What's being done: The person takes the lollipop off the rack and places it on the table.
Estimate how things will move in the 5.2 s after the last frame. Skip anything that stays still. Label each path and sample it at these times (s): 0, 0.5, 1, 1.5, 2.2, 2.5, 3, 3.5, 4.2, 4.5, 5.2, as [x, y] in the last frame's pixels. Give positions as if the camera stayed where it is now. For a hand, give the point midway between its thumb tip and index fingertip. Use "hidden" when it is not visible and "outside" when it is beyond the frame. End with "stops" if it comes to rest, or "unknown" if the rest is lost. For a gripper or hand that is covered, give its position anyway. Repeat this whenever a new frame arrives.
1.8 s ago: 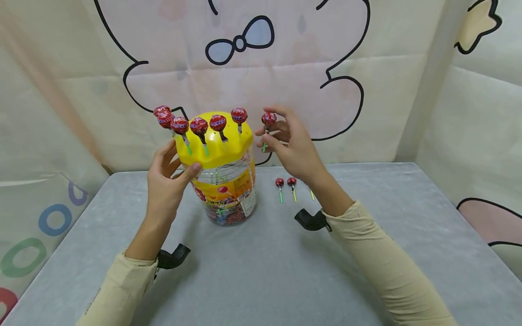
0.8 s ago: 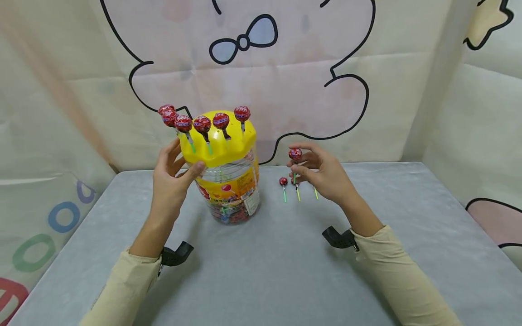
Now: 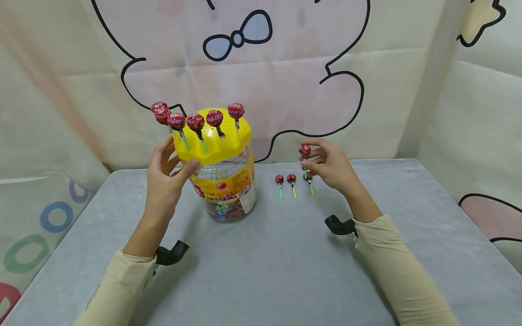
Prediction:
red lollipop with green stick: [305, 156] [308, 163] [317, 168] [322, 175] [322, 183] [323, 184] [325, 190] stops
right hand: [305, 154] [310, 157] [316, 161] [323, 170] [323, 178] [323, 179] [328, 176] [305, 167] [294, 169] [293, 166] [267, 157]

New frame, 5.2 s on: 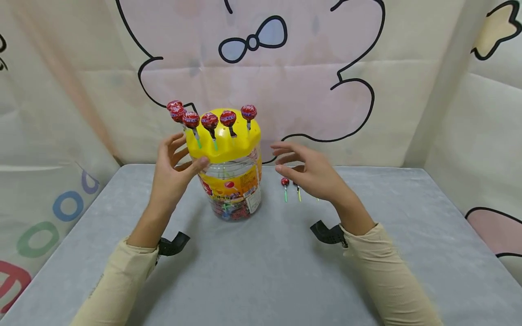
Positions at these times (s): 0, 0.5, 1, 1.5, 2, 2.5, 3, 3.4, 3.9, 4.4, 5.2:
red lollipop with yellow stick: [249, 117] [249, 117] [249, 117] [249, 117] [249, 117] [249, 117] [249, 117] [249, 117] [249, 117] [252, 99] [288, 128]
right hand: [276, 159] [260, 154] [260, 155] [260, 158] [259, 160] [256, 161] [255, 161] [258, 157] [263, 108] [255, 99] [285, 124]

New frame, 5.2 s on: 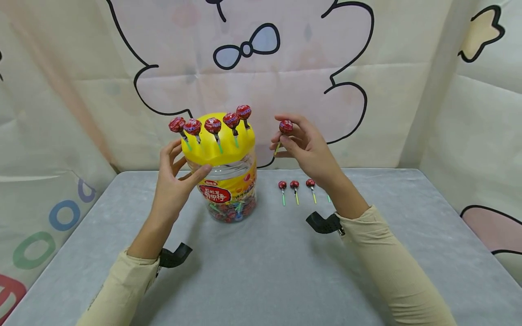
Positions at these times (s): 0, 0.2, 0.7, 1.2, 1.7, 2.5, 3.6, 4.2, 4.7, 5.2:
red lollipop with yellow stick: [284, 132] [292, 140] [312, 153] [313, 151] [314, 152] [334, 154] [339, 177] [342, 187] stops
right hand: [281, 128] [290, 136] [306, 149] [309, 145] [313, 146] [333, 146] [338, 174] [340, 184] [339, 184] [340, 175]

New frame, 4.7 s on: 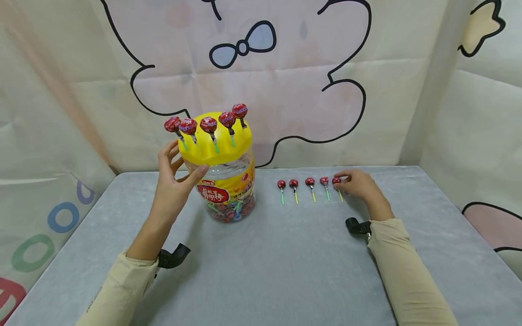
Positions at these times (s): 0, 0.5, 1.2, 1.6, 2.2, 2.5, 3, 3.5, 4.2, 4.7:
right hand: [339, 182] [339, 173] [300, 159] [256, 166] [254, 164] [254, 163] [254, 158] stops

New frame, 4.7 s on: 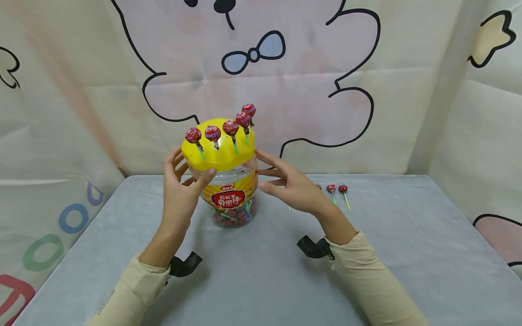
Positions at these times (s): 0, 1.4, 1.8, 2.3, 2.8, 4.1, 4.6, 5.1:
red lollipop with yellow stick: [250, 112] [261, 102] [279, 120] [298, 142] [316, 156] [305, 174] [297, 180] [293, 194]
right hand: [260, 166] [260, 98] [281, 114] [298, 136] [314, 152] [305, 170] [299, 177] [294, 191]

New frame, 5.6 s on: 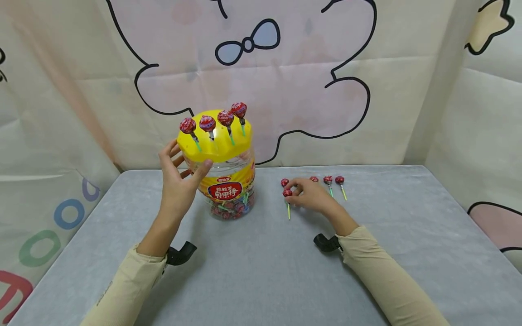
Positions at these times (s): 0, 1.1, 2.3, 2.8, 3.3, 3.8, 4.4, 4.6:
red lollipop with green stick: [240, 115] [240, 115] [240, 115] [240, 115] [240, 115] [240, 115] [241, 111] [248, 105]
right hand: [289, 197] [292, 204] [286, 180] [253, 161] [255, 149] [240, 113] [240, 107] [246, 100]

